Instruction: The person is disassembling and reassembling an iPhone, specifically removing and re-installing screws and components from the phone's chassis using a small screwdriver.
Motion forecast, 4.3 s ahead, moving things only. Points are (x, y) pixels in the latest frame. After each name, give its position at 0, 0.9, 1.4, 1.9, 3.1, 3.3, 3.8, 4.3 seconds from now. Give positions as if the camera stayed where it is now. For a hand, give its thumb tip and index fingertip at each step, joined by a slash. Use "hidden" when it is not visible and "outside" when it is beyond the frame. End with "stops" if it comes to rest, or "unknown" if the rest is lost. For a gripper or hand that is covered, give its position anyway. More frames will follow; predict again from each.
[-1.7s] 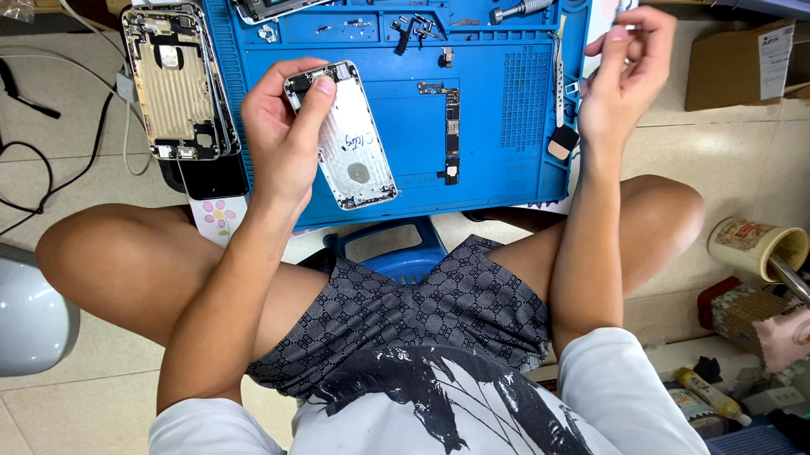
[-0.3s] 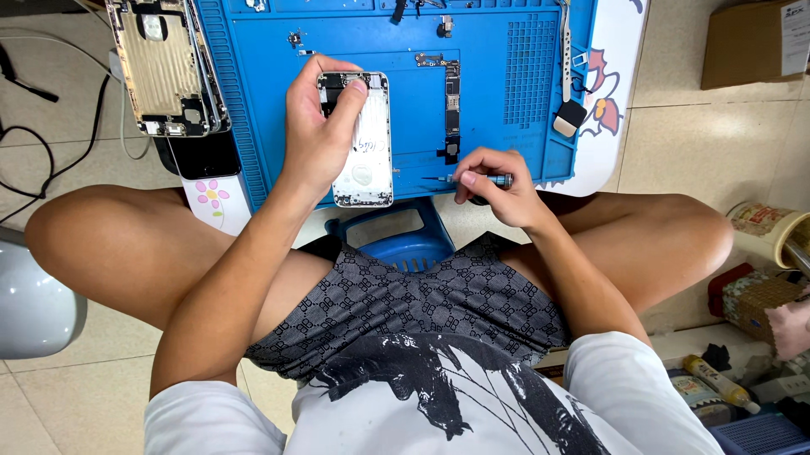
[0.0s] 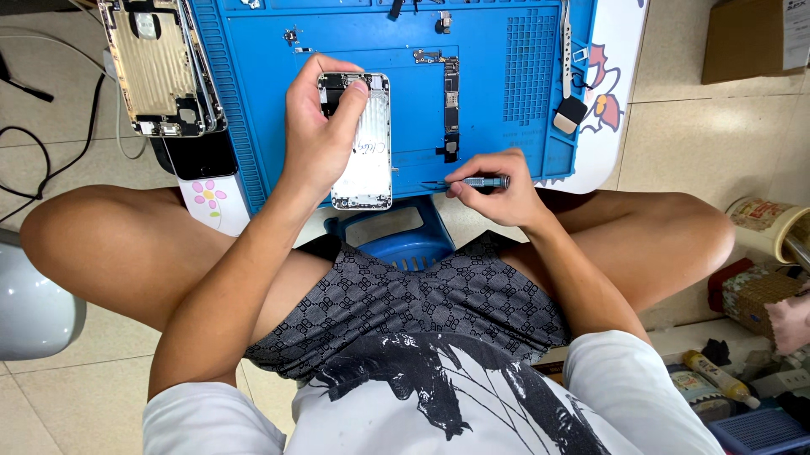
silver iPhone chassis: (359, 140) (388, 170) (398, 192) (392, 188) (393, 178) (393, 176) (401, 163) (401, 177)
blue precision screwdriver: (475, 182) (531, 135) (515, 113) (502, 110) (493, 104) (494, 107) (514, 104) (492, 146)
left hand: (361, 82)/(360, 76) (397, 128)/(415, 135) (425, 149)/(436, 137) (430, 145)/(432, 131) (423, 132)/(423, 123) (423, 130)/(424, 123) (403, 128)/(415, 106) (413, 140)/(415, 112)
right hand: (449, 183)/(445, 183) (503, 144)/(499, 130) (494, 113)/(476, 119) (478, 109)/(465, 118) (465, 102)/(455, 107) (463, 106)/(456, 107) (491, 98)/(477, 95) (437, 133)/(447, 128)

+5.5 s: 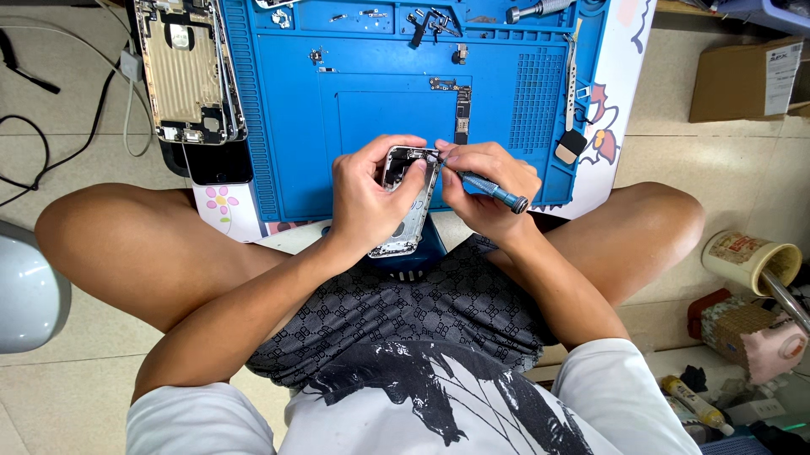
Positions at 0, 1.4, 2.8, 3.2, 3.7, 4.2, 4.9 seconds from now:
silver iPhone chassis: (405, 202) (385, 166) (390, 173) (390, 175) (392, 177) stops
blue precision screwdriver: (486, 187) (463, 175) stops
left hand: (416, 168)/(425, 147) (397, 144)/(407, 127) (404, 149)/(416, 135) (403, 152)/(418, 137) stops
right hand: (437, 164)/(442, 166) (456, 174)/(451, 154) (439, 162)/(442, 154) (438, 162)/(441, 157) (441, 161)/(445, 161) (445, 161)/(448, 168) (438, 165)/(446, 161)

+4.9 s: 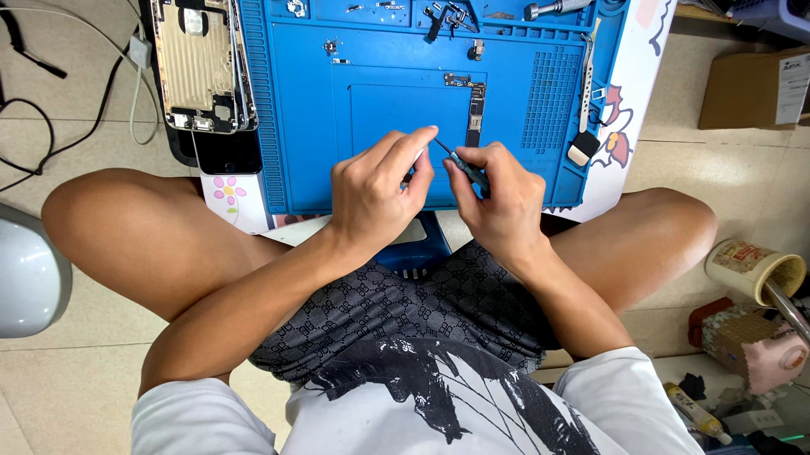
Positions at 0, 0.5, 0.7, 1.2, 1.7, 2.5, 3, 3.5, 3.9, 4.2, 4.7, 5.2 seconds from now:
silver iPhone chassis: (409, 173) (409, 174) (409, 170) (408, 172) (411, 173) (419, 159) (414, 167) (425, 176) (417, 175) stops
blue precision screwdriver: (471, 171) (474, 174) (471, 168) (475, 168) (474, 171) (481, 170) (482, 178) (484, 189) (477, 181) (477, 178) stops
left hand: (419, 146)/(437, 132) (419, 147)/(435, 132) (419, 144)/(434, 129) (419, 146)/(435, 131) (418, 148)/(435, 134) (426, 148)/(441, 113) (435, 150)/(447, 132) (429, 161)/(449, 149) (427, 155)/(446, 140) (430, 149)/(444, 135) stops
right hand: (451, 161)/(459, 157) (459, 156)/(453, 166) (451, 158)/(465, 156) (462, 151)/(460, 158) (453, 155)/(458, 159) (465, 159)/(469, 153) (464, 171)/(466, 145) (470, 190)/(470, 169) (466, 176)/(465, 165) (462, 170)/(469, 167) (455, 169)/(465, 164) (463, 164)/(471, 170)

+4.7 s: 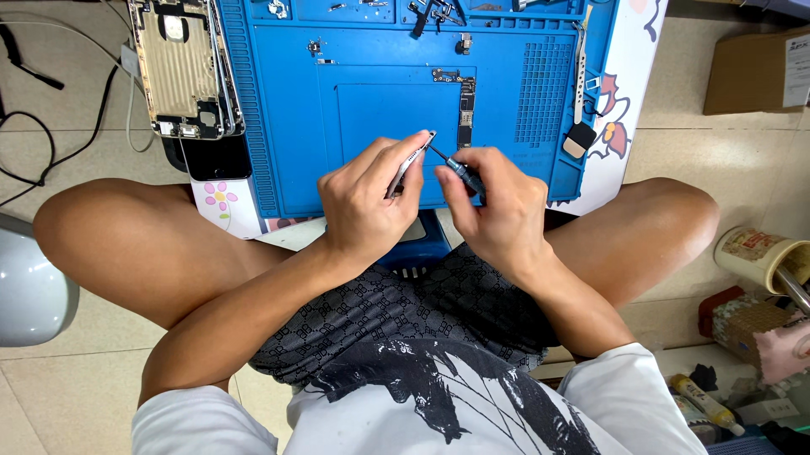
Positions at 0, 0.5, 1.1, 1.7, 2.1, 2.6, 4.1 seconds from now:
silver iPhone chassis: (402, 173) (403, 171) (402, 193) (408, 203) (412, 206) (410, 206) (352, 158)
blue precision screwdriver: (466, 176) (466, 172) (512, 146) (485, 155) (485, 157) (484, 159) (473, 194)
left hand: (416, 152)/(430, 134) (418, 149)/(430, 133) (415, 149)/(423, 129) (420, 156)/(431, 142) (425, 160)/(435, 147) (410, 158)/(435, 151) (340, 91)/(370, 91)
right hand: (444, 167)/(454, 162) (452, 162)/(461, 168) (488, 138)/(476, 138) (449, 157)/(450, 160) (445, 160)/(451, 158) (444, 159)/(451, 157) (455, 198)/(457, 189)

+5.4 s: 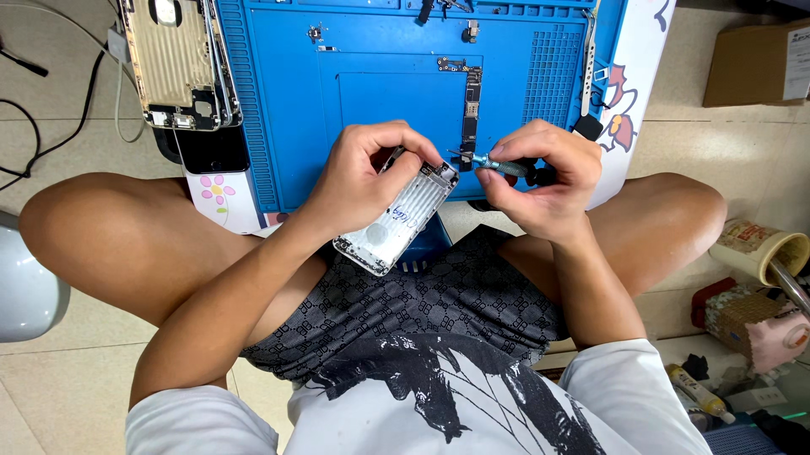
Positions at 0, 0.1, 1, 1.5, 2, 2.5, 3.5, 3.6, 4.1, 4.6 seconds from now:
silver iPhone chassis: (397, 210) (397, 208) (398, 195) (399, 165) (400, 161) (402, 162) (401, 163) (401, 164) (401, 159) (408, 177)
blue precision screwdriver: (506, 168) (506, 167) (497, 167) (500, 164) (498, 164) (498, 162) (491, 160) (491, 161) (498, 156) (510, 149)
left hand: (418, 156)/(444, 164) (416, 155)/(441, 157) (432, 149)/(433, 146) (427, 146)/(427, 149) (425, 148)/(427, 151) (427, 150)/(429, 155) (424, 150)/(424, 157) (426, 150)/(425, 157) (423, 149)/(424, 150) (406, 134)/(419, 101)
right hand: (478, 161)/(493, 157) (476, 160)/(490, 157) (464, 158)/(473, 159) (472, 159)/(475, 153) (471, 158)/(472, 154) (472, 157)/(475, 154) (476, 156)/(473, 151) (477, 155)/(472, 152) (483, 150)/(478, 145) (489, 138)/(485, 125)

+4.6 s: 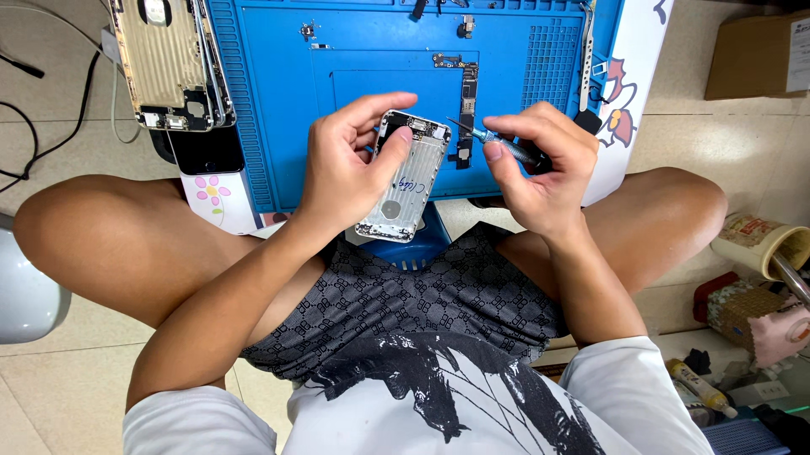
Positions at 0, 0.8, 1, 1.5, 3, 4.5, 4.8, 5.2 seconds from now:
silver iPhone chassis: (404, 176) (403, 185) (403, 186) (397, 156) stops
blue precision screwdriver: (506, 145) (477, 162) (474, 165) (465, 175) (459, 170) stops
left hand: (400, 132)/(414, 98) (402, 132)/(413, 117) (406, 140)/(415, 126) (395, 137)/(410, 123) (402, 142)/(415, 129) (402, 142)/(412, 133) stops
right hand: (485, 134)/(481, 121) (457, 154)/(455, 143) (451, 158)/(451, 150) (454, 162)/(446, 162) (448, 158)/(440, 160) (449, 163)/(435, 155) (443, 165)/(453, 157) (441, 164)/(448, 160)

